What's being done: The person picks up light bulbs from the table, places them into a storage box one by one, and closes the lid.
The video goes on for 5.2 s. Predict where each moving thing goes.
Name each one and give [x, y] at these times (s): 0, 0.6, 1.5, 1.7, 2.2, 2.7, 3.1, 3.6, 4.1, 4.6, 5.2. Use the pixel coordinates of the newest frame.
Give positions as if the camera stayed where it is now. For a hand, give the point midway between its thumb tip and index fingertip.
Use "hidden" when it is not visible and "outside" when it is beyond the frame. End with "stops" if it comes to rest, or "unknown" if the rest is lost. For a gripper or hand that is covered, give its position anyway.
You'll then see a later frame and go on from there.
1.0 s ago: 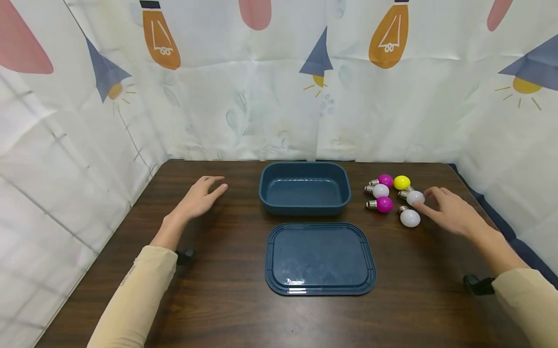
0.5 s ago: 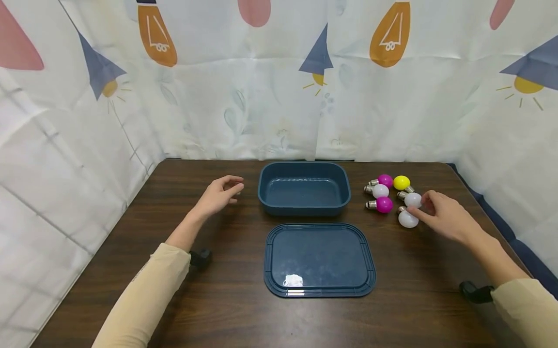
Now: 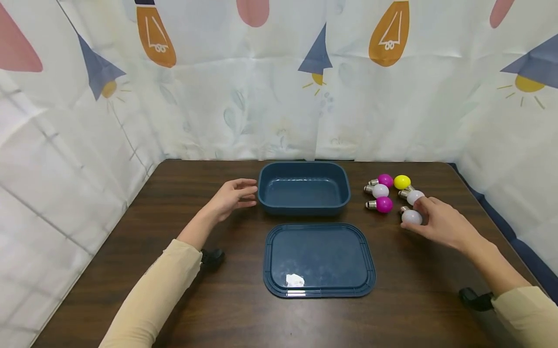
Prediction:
white light bulb: [411, 217] [410, 216] [406, 209] [405, 208] [400, 200] [391, 194] [379, 187] [363, 180] [354, 177] [341, 178] [328, 179]
right hand: [404, 220] [404, 219] [400, 210] [399, 208] [396, 201] [387, 195] [375, 187] [358, 180] [347, 178] [334, 178] [321, 180]

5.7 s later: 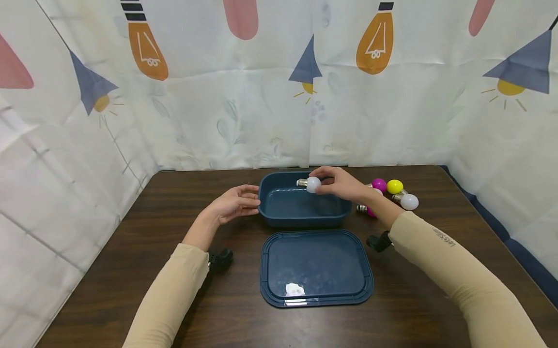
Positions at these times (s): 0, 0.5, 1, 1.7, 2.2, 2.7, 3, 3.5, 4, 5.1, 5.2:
white light bulb: [311, 184] [303, 186] [296, 190] [291, 190] [287, 191] [286, 192] stops
right hand: [304, 184] [295, 187] [288, 188] [283, 189] [280, 189] [280, 190] [285, 187] [300, 183] [318, 183] [371, 191] [375, 192]

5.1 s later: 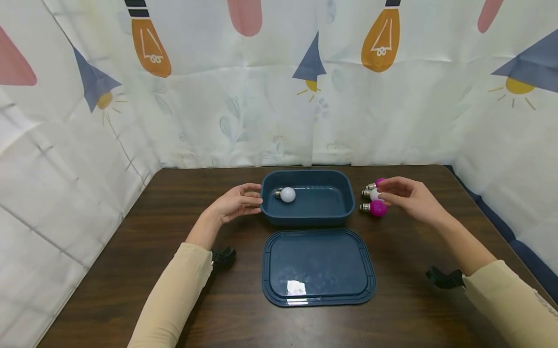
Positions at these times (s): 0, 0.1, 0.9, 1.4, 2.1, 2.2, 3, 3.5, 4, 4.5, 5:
white light bulb: [411, 201] [411, 201] [411, 201] [411, 201] [411, 201] [411, 201] [411, 200] [413, 200] [416, 198] [408, 192] [397, 186]
right hand: [375, 191] [379, 192] [409, 193] [416, 193] [411, 194] [410, 195] [406, 196] [407, 197] [411, 194] [404, 188] [393, 182]

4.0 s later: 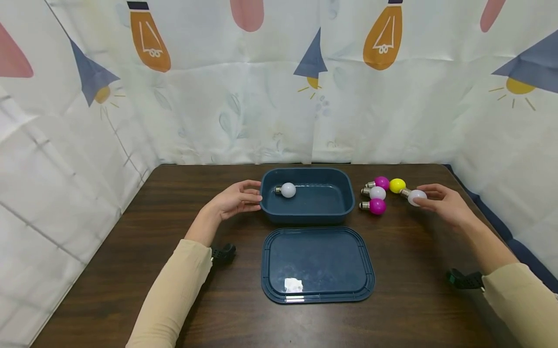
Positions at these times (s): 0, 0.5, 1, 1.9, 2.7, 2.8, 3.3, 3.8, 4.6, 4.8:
white light bulb: [416, 197] [409, 190] [398, 184] [376, 181] [355, 179] [352, 178] [343, 179] [331, 182] [319, 190] [315, 191]
right hand: [410, 193] [404, 186] [393, 180] [371, 178] [349, 176] [345, 176] [336, 177] [324, 180] [310, 188] [307, 189]

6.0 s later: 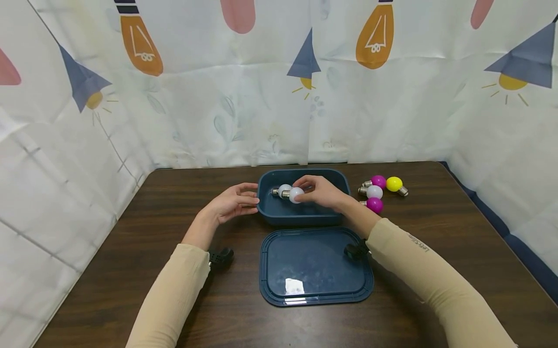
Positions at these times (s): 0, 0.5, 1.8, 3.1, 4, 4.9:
right hand: [286, 194] [282, 196] [279, 198] [300, 189] [332, 179] [355, 181]

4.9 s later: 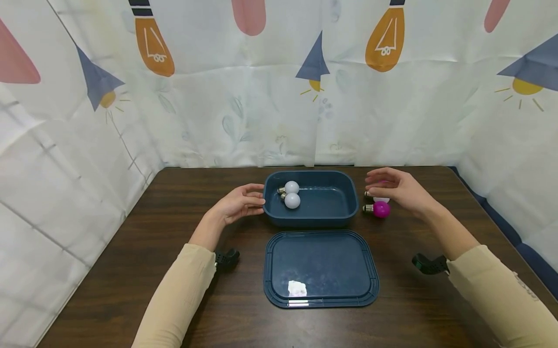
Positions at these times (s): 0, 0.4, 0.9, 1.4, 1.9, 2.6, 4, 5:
right hand: [363, 183] [375, 182] [387, 183] [398, 181] [404, 181] [408, 183] [404, 185] [399, 185]

